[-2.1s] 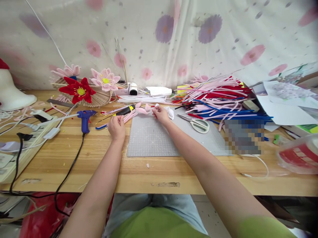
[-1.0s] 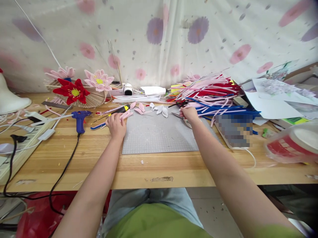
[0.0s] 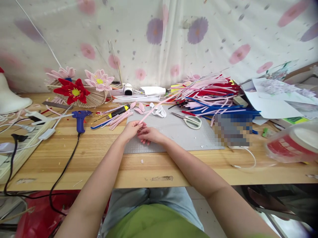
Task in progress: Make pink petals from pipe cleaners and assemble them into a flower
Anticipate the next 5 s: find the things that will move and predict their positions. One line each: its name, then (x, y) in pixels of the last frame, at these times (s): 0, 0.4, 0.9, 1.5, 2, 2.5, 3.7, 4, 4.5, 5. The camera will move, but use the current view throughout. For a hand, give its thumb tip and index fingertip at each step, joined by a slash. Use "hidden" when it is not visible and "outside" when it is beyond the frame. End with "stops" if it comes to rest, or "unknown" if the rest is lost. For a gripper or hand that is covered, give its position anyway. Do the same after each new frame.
long pink pipe cleaner: (158, 106) (153, 120) (153, 122) (160, 112) (154, 114) (159, 114) hidden hidden hidden hidden
short pink pipe cleaner piece: hidden hidden hidden (147, 132) (146, 131) (135, 124) hidden hidden hidden hidden
long pink pipe cleaner: hidden hidden hidden hidden hidden hidden hidden hidden (190, 97) (139, 132)
left hand: (145, 125)/(147, 126) (131, 120)/(130, 120) (134, 118)/(135, 121) (151, 135)/(152, 134) (152, 134)/(149, 132) (138, 123)/(139, 123) (142, 113)/(142, 116) (139, 117)/(139, 118) (140, 119)/(141, 116) (137, 120)/(141, 122)
right hand: (136, 138)/(138, 138) (150, 118)/(151, 121) (152, 118)/(150, 122) (154, 116)/(152, 117) (152, 118)/(149, 121) (154, 117)/(153, 119) unknown

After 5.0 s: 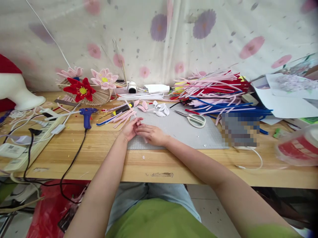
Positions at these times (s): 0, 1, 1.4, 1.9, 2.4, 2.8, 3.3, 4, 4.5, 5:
long pink pipe cleaner: (142, 129) (148, 121) (153, 122) (152, 118) (153, 117) (153, 120) (152, 122) stops
left hand: (140, 117)/(144, 119) (150, 121)/(152, 119) (154, 126)/(157, 127) (153, 126)/(157, 127) (153, 127)/(155, 128) (150, 130)/(152, 130) (149, 132)/(151, 131) stops
right hand: (144, 136)/(136, 136) (146, 115)/(144, 114) (151, 111)/(151, 115) (149, 121)/(149, 115) (151, 118)/(150, 114) (159, 110)/(160, 113) (159, 110)/(160, 113) (158, 111)/(156, 111) (158, 111)/(156, 110) (158, 111)/(159, 111)

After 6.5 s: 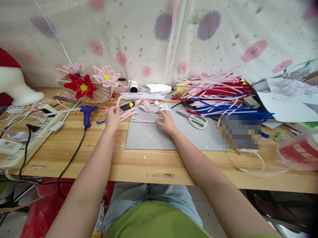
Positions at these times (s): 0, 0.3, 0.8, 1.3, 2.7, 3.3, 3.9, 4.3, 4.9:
short pink pipe cleaner piece: hidden (149, 119) (146, 117) (144, 122) (147, 120) (145, 121) (146, 122) (146, 123) (149, 126)
right hand: (157, 120)/(155, 114) (154, 119)/(149, 115) (151, 117)/(149, 120) (148, 120)/(150, 122) (145, 125)/(147, 128) (144, 124)/(146, 129) (143, 125)/(146, 130) (143, 126)/(148, 131) (151, 118)/(148, 121)

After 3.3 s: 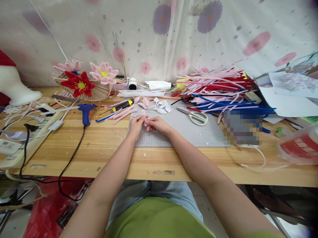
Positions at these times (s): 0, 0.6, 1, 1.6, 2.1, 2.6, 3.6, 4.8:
short pink pipe cleaner piece: (145, 119) (145, 120) (146, 120) (149, 123) (152, 124) (152, 123) (155, 124) (156, 130)
left hand: (146, 115)/(148, 117) (148, 117)/(147, 118) (148, 116)/(147, 118) (153, 120)/(151, 124) (156, 122)/(155, 123) (157, 122)/(155, 123) unknown
right hand: (143, 121)/(145, 126) (143, 123)/(146, 128) (143, 124)/(148, 128) (150, 115)/(148, 118) (150, 116)/(151, 117) (150, 114)/(152, 116) (155, 118)/(155, 118) (155, 110)/(156, 113)

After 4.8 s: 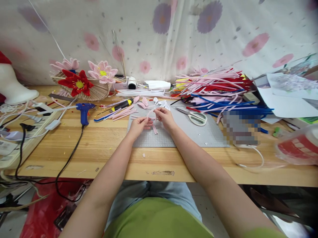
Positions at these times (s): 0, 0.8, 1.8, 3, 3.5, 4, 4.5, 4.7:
short pink pipe cleaner piece: (150, 112) (149, 119) (149, 118) (153, 120) (150, 125) stops
left hand: (150, 118)/(152, 120) (156, 124)/(154, 125) (154, 121)/(153, 118) (156, 123)/(151, 113) (152, 126)/(148, 117) (123, 113)/(122, 113) (118, 111)/(120, 109) (120, 109)/(121, 110)
right hand: (154, 110)/(155, 113) (147, 115)/(151, 117) (150, 113)/(149, 115) (152, 112)/(152, 115) (151, 114)/(151, 115) (158, 112)/(157, 113) stops

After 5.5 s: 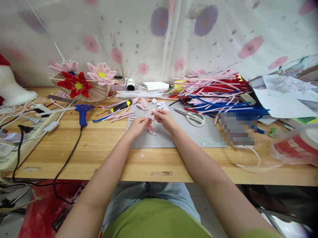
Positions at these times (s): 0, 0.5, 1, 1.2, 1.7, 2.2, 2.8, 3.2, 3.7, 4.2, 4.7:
short pink pipe cleaner piece: (150, 114) (148, 118) (149, 119) (149, 119) (150, 120) (151, 121) (153, 121) (149, 120) (158, 115) (157, 120) (156, 116)
left hand: (149, 119)/(152, 121) (151, 125)/(154, 127) (154, 125)/(152, 130) (153, 126)/(156, 129) (152, 127)/(157, 128) (153, 128)/(157, 130) (154, 128)/(158, 130) (150, 125)/(154, 126) (139, 121)/(138, 120) (140, 122)/(142, 120) (141, 121)/(142, 121)
right hand: (153, 112)/(152, 115) (150, 114)/(149, 116) (150, 113)/(152, 115) (150, 113)/(151, 115) (149, 114)/(147, 114) (150, 113)/(149, 113) (152, 112)/(151, 114) (150, 112)/(150, 114) (160, 109)/(160, 110) (156, 115)/(154, 113) (156, 113)/(156, 111)

